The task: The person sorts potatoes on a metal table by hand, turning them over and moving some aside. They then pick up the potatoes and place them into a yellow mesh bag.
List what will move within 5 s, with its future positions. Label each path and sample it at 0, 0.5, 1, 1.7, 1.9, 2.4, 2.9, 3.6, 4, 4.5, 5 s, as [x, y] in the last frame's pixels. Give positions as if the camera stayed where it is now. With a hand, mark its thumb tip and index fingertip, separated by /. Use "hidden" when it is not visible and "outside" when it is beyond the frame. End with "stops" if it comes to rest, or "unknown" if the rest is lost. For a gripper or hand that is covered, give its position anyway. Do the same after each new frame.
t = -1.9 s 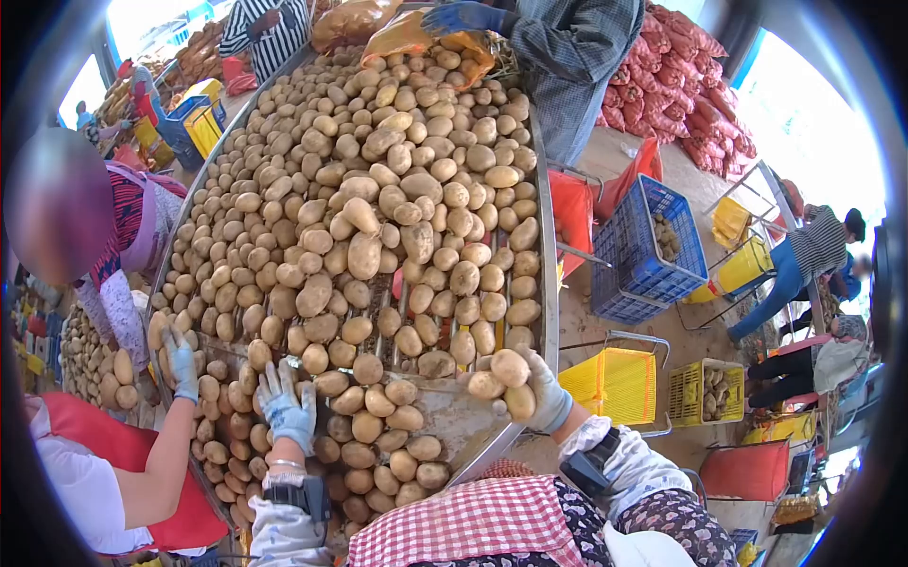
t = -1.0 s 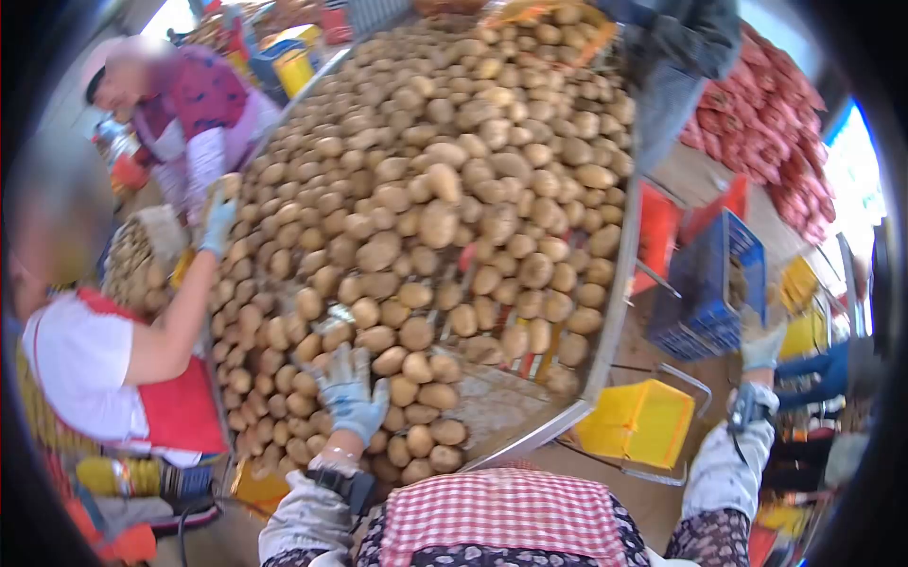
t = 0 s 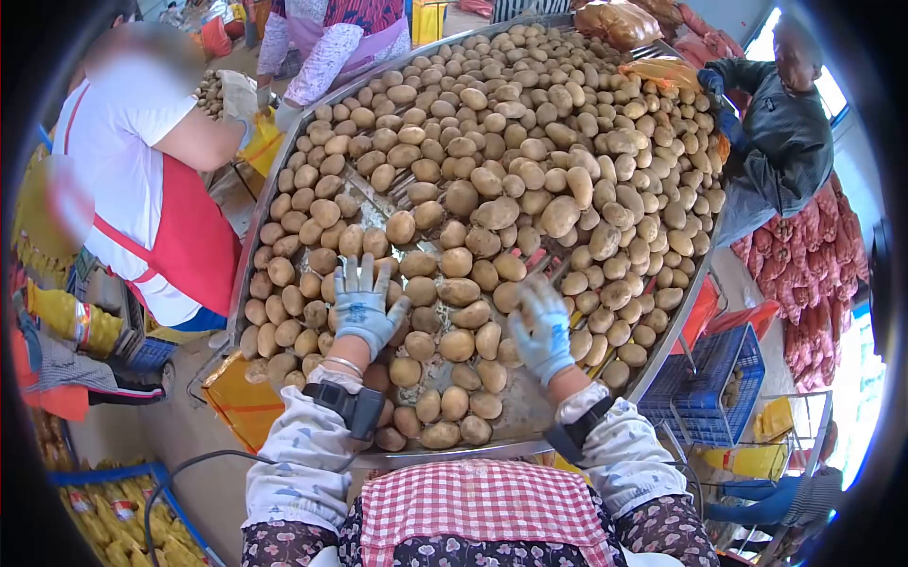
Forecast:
handful of potatoes: hidden hidden hidden hidden hidden hidden [519, 315] [558, 351] [563, 362] [574, 406] [607, 415]
left hand: [406, 306]/[392, 267] [413, 376]/[399, 329] [411, 376]/[392, 332] [409, 316]/[387, 268] [413, 352]/[393, 301] [381, 385]/[370, 352] [435, 317]/[418, 295] [401, 343]/[390, 297] [406, 376]/[403, 333] [521, 360]/[520, 335] [599, 424]/[620, 388]
right hand: [510, 324]/[520, 289] [493, 287]/[512, 254] [498, 234]/[515, 215] [541, 243]/[524, 236] [508, 265]/[503, 264] [489, 282]/[504, 252] [534, 284]/[493, 293] [570, 330]/[553, 325] [594, 351]/[562, 340] [616, 399]/[580, 378] [635, 397]/[603, 385]

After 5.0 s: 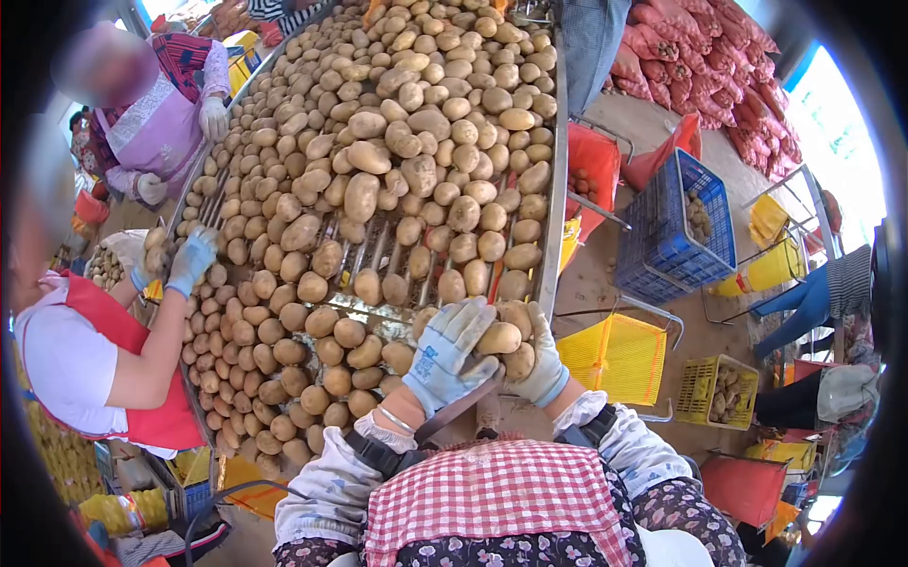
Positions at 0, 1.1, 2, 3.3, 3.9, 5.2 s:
handful of potatoes: hidden hidden [381, 376] [415, 378] [420, 359] hidden
left hand: [490, 357]/[485, 310] [269, 406]/[243, 398] [274, 463]/[265, 445] [297, 425]/[317, 400] [353, 411]/[321, 382] [378, 402]/[350, 380]
right hand: [537, 302]/[495, 309] [404, 371]/[381, 362] [365, 356]/[362, 364] [422, 397]/[426, 367] [419, 314]/[384, 338] [401, 386]/[371, 361]

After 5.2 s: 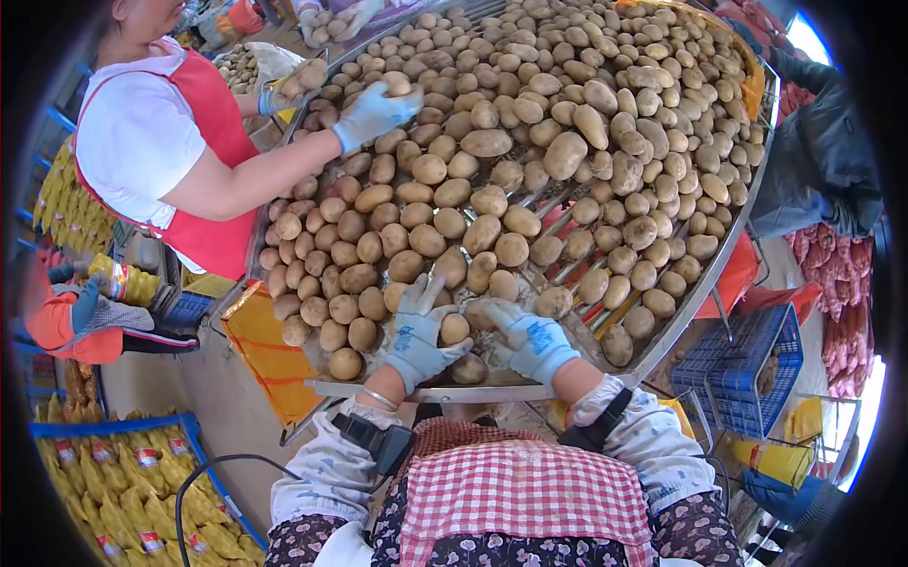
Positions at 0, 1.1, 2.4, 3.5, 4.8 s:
light brown potato: [454, 329] [380, 307] hidden hidden hidden
handful of potatoes: hidden hidden [483, 323] [459, 316] [485, 311]
left hand: [467, 341]/[453, 304] [365, 298]/[385, 282] [413, 350]/[403, 311] [371, 307]/[361, 281] [295, 265]/[282, 241]
right hand: [498, 342]/[489, 301] [645, 397]/[647, 397] [505, 287]/[467, 291] [481, 283]/[430, 295] [515, 271]/[470, 278]

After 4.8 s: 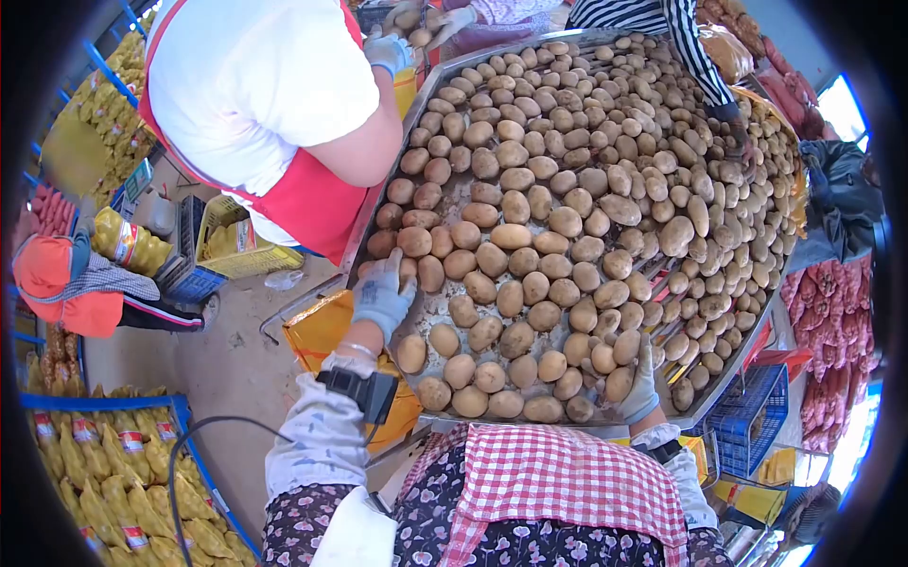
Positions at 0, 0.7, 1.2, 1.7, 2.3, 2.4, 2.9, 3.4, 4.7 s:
handful of potatoes: [619, 364] [628, 381] [689, 418] [782, 365] hidden hidden hidden hidden hidden
small round potato: hidden hidden hidden hidden [779, 453] [796, 439] hidden hidden hidden
left hand: [414, 286]/[399, 255] [451, 356]/[454, 321] [617, 386]/[613, 357] [776, 367]/[782, 342] [628, 342]/[637, 305] [585, 336]/[586, 297] [571, 337]/[567, 289] [565, 334]/[574, 287] [610, 222]/[604, 184]
right hand: [652, 337]/[605, 334] [663, 358]/[623, 343] [714, 401]/[689, 394] [789, 373]/[780, 362] [780, 461]/[773, 451] [787, 448]/[781, 440] [679, 358]/[697, 331] [644, 371]/[659, 345] [681, 374]/[689, 363]

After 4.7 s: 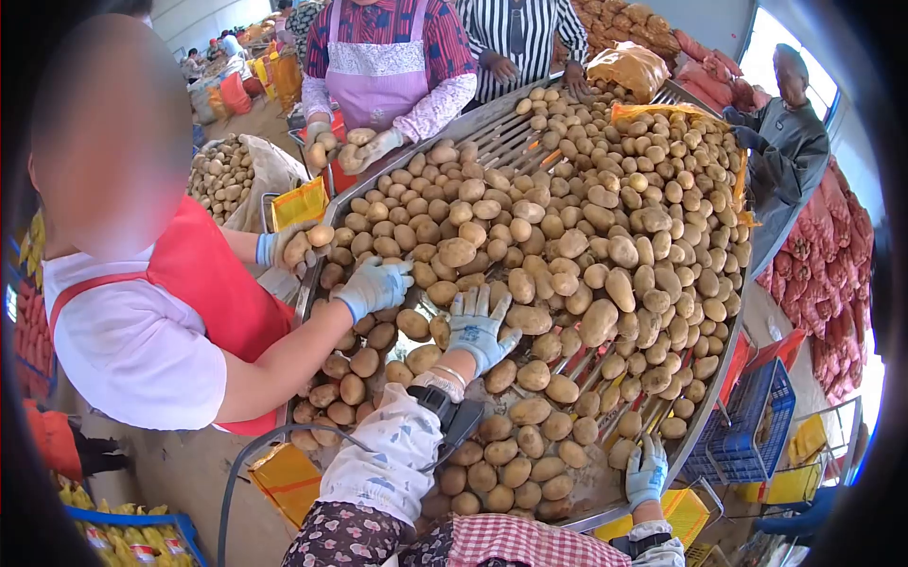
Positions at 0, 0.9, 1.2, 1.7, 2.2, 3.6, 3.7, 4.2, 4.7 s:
handful of potatoes: hidden hidden hidden hidden [517, 224] [496, 249] [491, 246] [484, 173] [586, 418]
left hand: [515, 335]/[503, 296] [532, 305]/[524, 267] [534, 304]/[521, 267] [505, 263]/[505, 248] [508, 251]/[504, 229] [497, 264]/[493, 234] [493, 256]/[491, 237] [455, 152]/[490, 161] [567, 385]/[597, 398]
right hand: [634, 454]/[644, 438] [645, 461]/[663, 438] [646, 461]/[663, 438] [648, 461]/[663, 439] [649, 461]/[662, 439] [652, 463]/[658, 446] [652, 463]/[658, 446] [650, 460]/[657, 446] [616, 464]/[652, 406]

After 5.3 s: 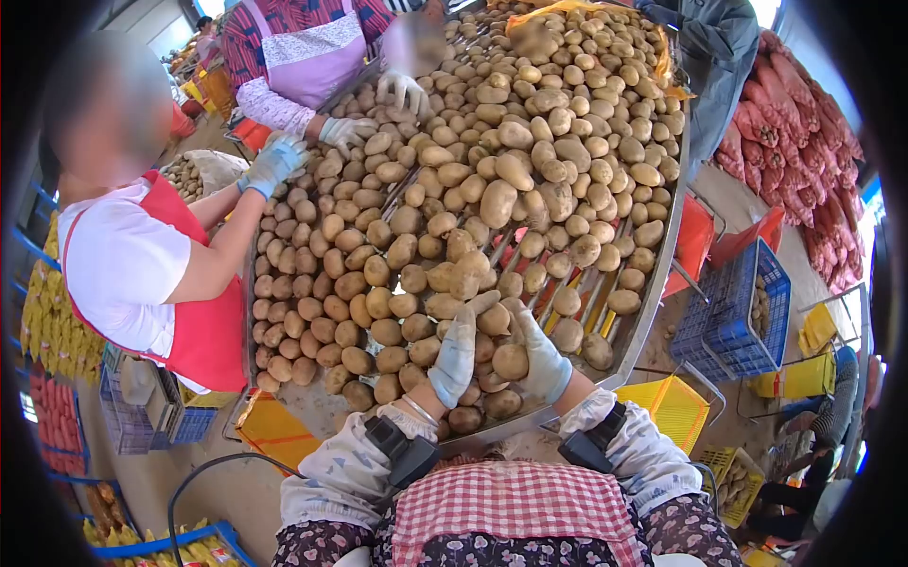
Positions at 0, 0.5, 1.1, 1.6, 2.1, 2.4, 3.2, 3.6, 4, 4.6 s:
handful of potatoes: [499, 343] [556, 355] [709, 275] hidden hidden hidden hidden hidden hidden hidden
small brown potato: hidden hidden hidden [671, 374] [631, 348] [576, 344] hidden hidden hidden hidden
left hand: [462, 305]/[492, 295] [502, 335]/[497, 291] [440, 341]/[429, 300] [443, 340]/[427, 301] [438, 314]/[421, 280] [436, 379]/[419, 339] [431, 264]/[429, 237] [440, 257]/[425, 232] [453, 256]/[445, 208] [443, 139]/[379, 68]
right hand: [517, 312]/[482, 321] [579, 325]/[541, 332] [736, 257]/[709, 252] [679, 353]/[671, 354] [648, 326]/[624, 331] [574, 316]/[561, 330] [518, 346]/[523, 316] [524, 340]/[524, 316] [515, 310]/[506, 302] [546, 314]/[534, 298]

